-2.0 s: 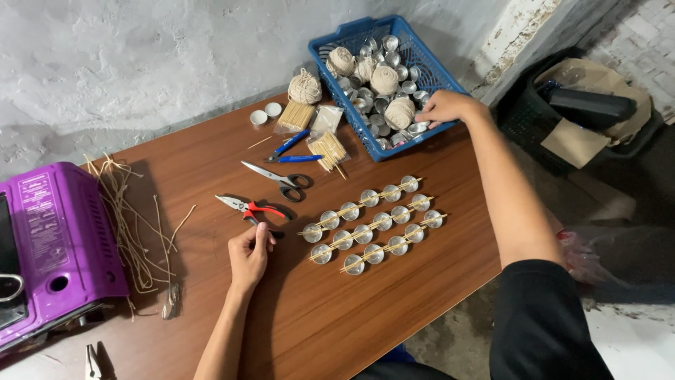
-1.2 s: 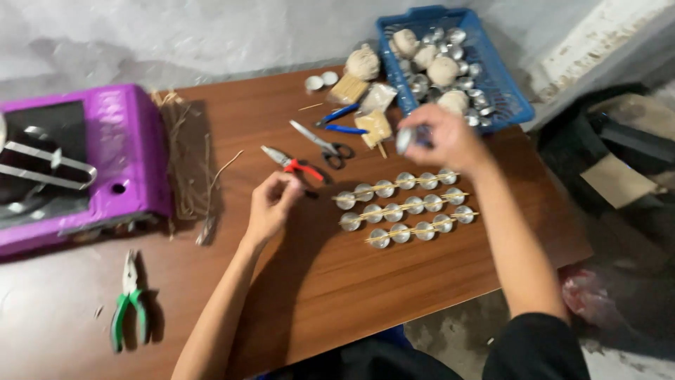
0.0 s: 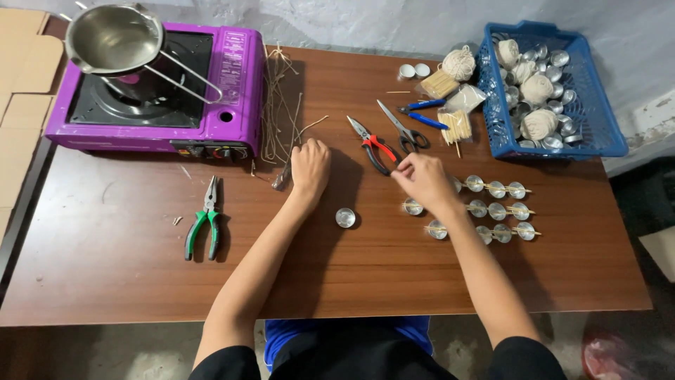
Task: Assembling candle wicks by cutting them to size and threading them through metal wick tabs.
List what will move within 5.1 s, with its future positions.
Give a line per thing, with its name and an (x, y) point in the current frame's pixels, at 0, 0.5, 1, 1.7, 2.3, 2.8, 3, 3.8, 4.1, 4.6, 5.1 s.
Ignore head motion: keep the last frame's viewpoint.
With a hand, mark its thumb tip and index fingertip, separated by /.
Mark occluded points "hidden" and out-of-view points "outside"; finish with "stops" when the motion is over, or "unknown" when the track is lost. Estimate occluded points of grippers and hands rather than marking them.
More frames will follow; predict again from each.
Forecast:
pair of thin wooden sticks: (458, 149) (458, 149) (451, 147) (443, 144) (439, 141) (381, 148) (351, 153) (332, 154) (336, 152) (336, 155) (342, 154)
left hand: (326, 153)/(319, 152) (308, 153)/(302, 154) (306, 154)/(298, 154) (303, 155)/(291, 152) (303, 161)/(294, 156) (303, 154)/(293, 157) (317, 153)/(316, 154) (334, 162)/(334, 164) (331, 158)/(330, 154) (336, 158)/(334, 152) (341, 161)/(340, 155)
right hand: (394, 176)/(399, 172) (435, 144)/(437, 144) (427, 138)/(428, 139) (446, 155)/(452, 150) (444, 154)/(447, 152) (381, 163)/(382, 156) (355, 168)/(354, 160) (339, 163)/(334, 152) (340, 164)/(337, 153) (341, 164)/(339, 155) (344, 162)/(341, 148)

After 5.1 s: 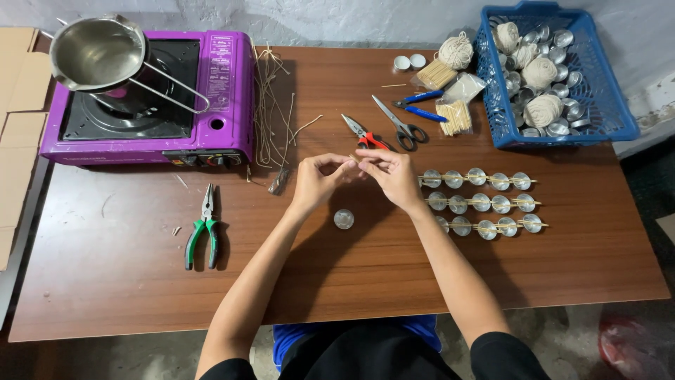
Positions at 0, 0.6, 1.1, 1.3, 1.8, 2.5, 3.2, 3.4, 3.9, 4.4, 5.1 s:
pair of thin wooden sticks: (355, 158) (357, 160) (356, 158) (356, 158) (354, 158) (357, 161) (348, 167) (354, 162) (352, 169) (348, 170) (354, 167)
left hand: (357, 163)/(356, 157) (356, 163)/(356, 158) (357, 160)/(359, 159) (358, 160)/(360, 159) (356, 161)/(358, 159) (352, 170)/(349, 168) (344, 161)/(340, 162) (350, 167)/(344, 167) (346, 166)/(342, 172) (347, 168)/(343, 167) (348, 167)/(345, 166)
right hand: (360, 164)/(358, 150) (361, 164)/(356, 156) (360, 162)/(356, 155) (361, 163)/(356, 155) (360, 163)/(356, 155) (366, 161)/(359, 158) (356, 166)/(353, 167) (362, 162)/(358, 161) (358, 170)/(356, 169) (353, 169)/(352, 171) (365, 167)/(359, 167)

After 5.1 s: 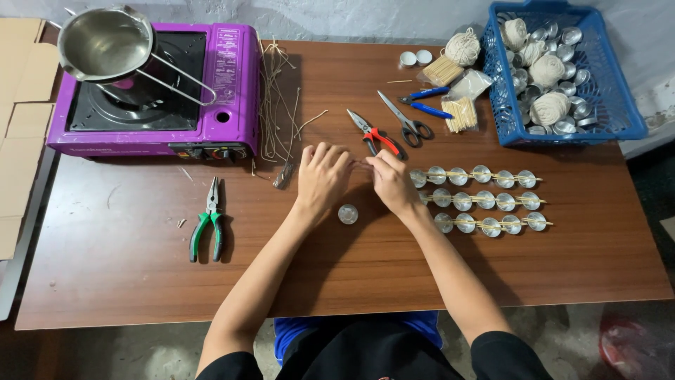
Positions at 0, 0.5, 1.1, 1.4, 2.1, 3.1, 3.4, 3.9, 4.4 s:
pair of thin wooden sticks: (359, 163) (354, 169) (357, 165) (363, 157) (359, 158) (356, 161) (356, 161) (357, 160) (346, 152)
left hand: (352, 162)/(349, 161) (349, 173)/(351, 159) (358, 165)/(360, 161) (360, 161)/(358, 156) (356, 162)/(358, 158) (357, 164)/(354, 162) (358, 165)/(356, 159) (357, 164)/(354, 158) (340, 146)/(345, 146)
right hand: (370, 163)/(364, 163) (357, 171)/(354, 168) (363, 166)/(358, 163) (368, 157)/(364, 154) (366, 158)/(362, 156) (358, 163)/(355, 159) (359, 164)/(357, 161) (359, 164)/(357, 159) (359, 165)/(361, 149)

